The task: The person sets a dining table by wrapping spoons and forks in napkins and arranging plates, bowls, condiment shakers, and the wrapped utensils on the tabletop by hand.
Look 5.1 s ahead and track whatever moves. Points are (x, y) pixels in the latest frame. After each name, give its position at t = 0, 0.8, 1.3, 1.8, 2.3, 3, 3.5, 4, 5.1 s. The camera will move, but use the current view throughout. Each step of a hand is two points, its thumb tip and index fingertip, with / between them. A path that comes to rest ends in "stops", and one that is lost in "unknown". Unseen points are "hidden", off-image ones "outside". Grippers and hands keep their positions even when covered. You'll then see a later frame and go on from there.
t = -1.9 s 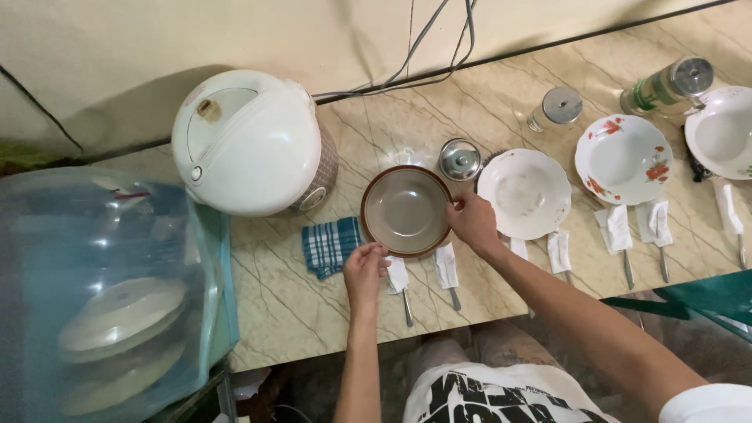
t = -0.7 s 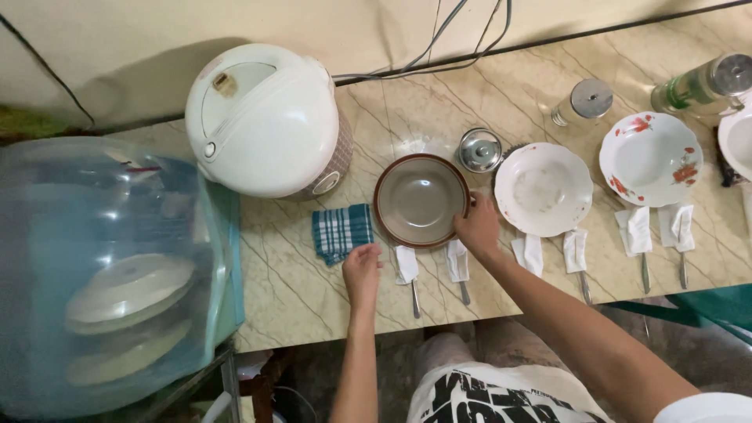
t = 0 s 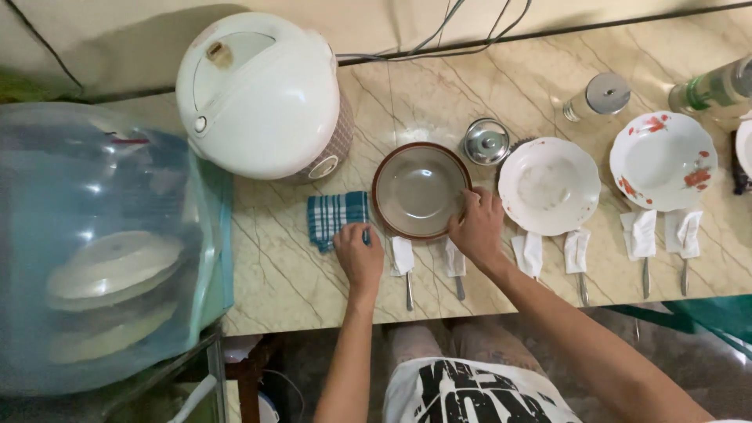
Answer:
brown-rimmed bowl: (421, 190) (436, 202) stops
teal checked cloth: (338, 219) (311, 230) (278, 244) stops
napkin-wrapped utensil: (404, 263) (404, 263) (404, 263) (404, 263) (425, 282) (411, 287) (370, 304) (360, 309) (362, 306)
napkin-wrapped utensil: (456, 266) (456, 266) (456, 266) (456, 266) (456, 266) (456, 266) (456, 266) (456, 266) (446, 297)
left hand: (371, 229)/(368, 226) (346, 237)/(342, 232) (320, 249)/(309, 241) (373, 255)/(366, 252) (424, 267)/(415, 266) (410, 277)/(405, 278) (373, 294)/(369, 294) (403, 276)/(396, 275) (439, 281)/(434, 280)
right hand: (457, 216)/(464, 189) (406, 239)/(407, 220) (398, 241)/(400, 224) (440, 245)/(445, 229) (451, 277)/(453, 268) (421, 276)/(427, 271) (384, 293)/(389, 289) (455, 271)/(458, 268) (455, 279)/(459, 274)

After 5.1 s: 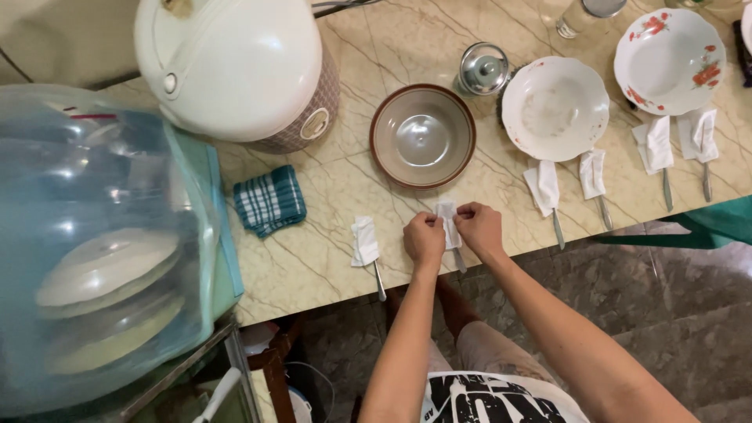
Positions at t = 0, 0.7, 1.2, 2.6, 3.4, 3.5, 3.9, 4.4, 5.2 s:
brown-rimmed bowl: (423, 135) (423, 135) (421, 135) (397, 158) (388, 173) stops
small glass mug with steel lid: (483, 69) (483, 69) (483, 69) (483, 69) (483, 69) (483, 69) (483, 69) (483, 69) (499, 65)
left hand: (440, 218)/(436, 219) (413, 199)/(411, 205) (384, 157)/(379, 152) (353, 180)/(355, 178) (344, 193)/(349, 193) (344, 194)/(348, 198) (345, 196)/(346, 203) (344, 175)/(334, 173) (473, 77)/(460, 68)
right hand: (457, 215)/(460, 210) (475, 180)/(478, 179) (469, 144)/(464, 137) (448, 158)/(446, 152) (435, 161)/(434, 151) (435, 161)/(435, 151) (437, 163)/(437, 153) (477, 141)/(478, 133) (524, 65)/(528, 47)

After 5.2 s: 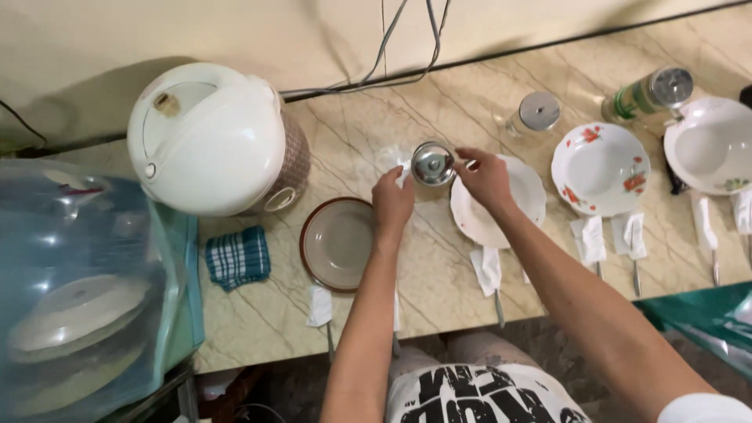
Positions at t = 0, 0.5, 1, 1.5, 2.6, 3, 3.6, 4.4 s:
small glass mug with steel lid: (432, 165) (431, 162) (426, 168) (408, 187) (393, 202) (387, 206) stops
left hand: (410, 174)/(400, 166) (421, 160)/(412, 151) (416, 165)/(413, 159) (399, 186)/(398, 177) (383, 202)/(380, 193) (372, 202)/(356, 198) (433, 246)/(423, 239) (459, 219)/(441, 209)
right hand: (454, 165)/(459, 150) (445, 157)/(444, 144) (440, 163)/(438, 154) (423, 180)/(422, 170) (406, 195)/(404, 186) (419, 184)/(422, 174) (492, 237)/(500, 223) (521, 207)/(539, 192)

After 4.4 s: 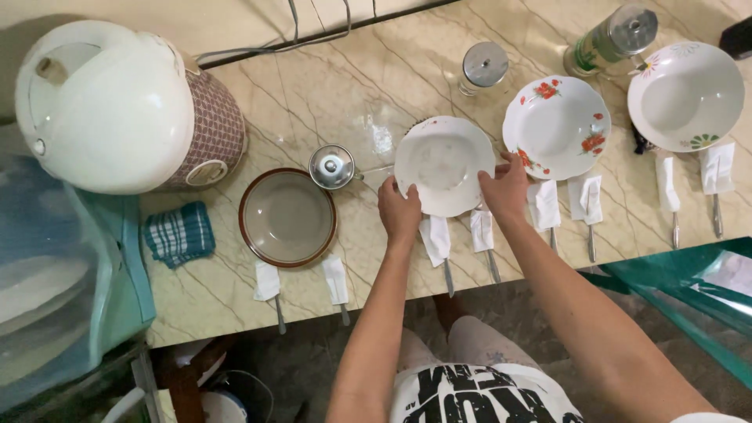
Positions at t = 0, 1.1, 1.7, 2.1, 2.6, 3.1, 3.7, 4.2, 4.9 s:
napkin-wrapped utensil: (437, 247) (437, 247) (437, 247) (432, 256) (398, 281) (388, 293) (380, 281) stops
white scalloped plate with faded pattern: (444, 166) (442, 166) (438, 172) (438, 172) (438, 172) (438, 172) (436, 173) (430, 172) (414, 195)
left hand: (413, 187)/(396, 177) (408, 188)/(400, 184) (418, 222)/(402, 214) (423, 245)/(414, 237) (392, 267)/(389, 262) (384, 270)/(370, 272) (406, 198)/(383, 199) (397, 180)/(387, 178) (379, 206)/(372, 202)
right hand: (482, 173)/(503, 155) (478, 168)/(487, 159) (472, 205)/(488, 193) (443, 243)/(450, 237) (407, 271)/(412, 265) (405, 271)/(411, 267) (470, 187)/(490, 167) (466, 164)/(475, 152) (447, 187)/(457, 172)

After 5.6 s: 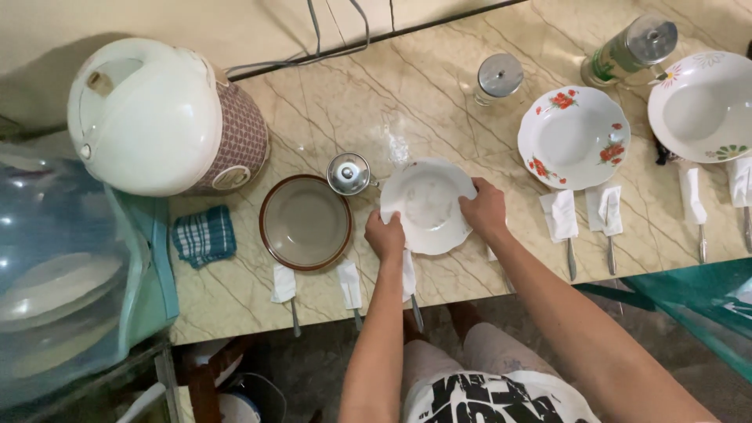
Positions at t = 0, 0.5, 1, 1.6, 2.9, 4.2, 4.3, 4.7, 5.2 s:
napkin-wrapped utensil: (493, 257) (493, 257) (509, 237) (500, 231) (467, 256) stops
napkin-wrapped utensil: (560, 222) (560, 222) (560, 222) (560, 222) (560, 222) (560, 222) (566, 211) (567, 198) (551, 218)
left hand: (396, 213)/(390, 209) (425, 219)/(394, 210) (500, 243)/(497, 241) (494, 235)/(490, 235) (466, 260)/(454, 259) (548, 234)/(540, 232) (554, 224)/(547, 223) (561, 213)/(555, 214) (542, 231)/(539, 234)
right hand: (462, 197)/(470, 181) (492, 197)/(502, 187) (518, 228)/(527, 220) (502, 233)/(510, 230) (470, 254)/(479, 248) (581, 227)/(586, 220) (580, 221)/(585, 212) (573, 205)/(574, 202) (549, 224)/(551, 220)

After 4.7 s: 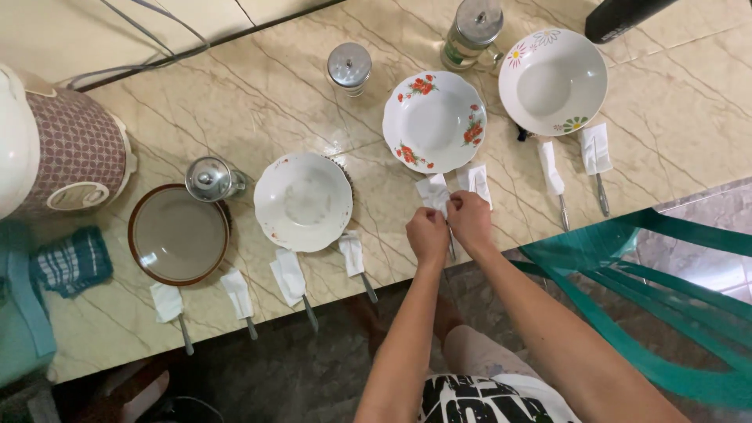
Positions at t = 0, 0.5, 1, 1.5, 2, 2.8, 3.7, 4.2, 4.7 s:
napkin-wrapped utensil: (435, 199) (416, 221) (409, 233) (409, 233) (409, 233) (409, 233) (413, 233) (410, 229) (411, 219)
napkin-wrapped utensil: (475, 186) (475, 186) (475, 186) (470, 197) (460, 201) (459, 204) (462, 198) stops
left hand: (438, 211)/(435, 212) (424, 231)/(423, 233) (417, 233)/(415, 236) (460, 196)/(457, 195) (454, 198)/(453, 198) (452, 203)/(451, 200) (403, 217)/(396, 215) (403, 222)/(401, 220) (402, 212)/(399, 209)
right hand: (450, 202)/(452, 198) (431, 223)/(434, 217) (447, 213)/(452, 213) (479, 188)/(485, 180) (467, 197)/(471, 190) (465, 197)/(470, 192) (427, 218)/(432, 207) (419, 220)/(422, 215) (418, 210)/(422, 204)

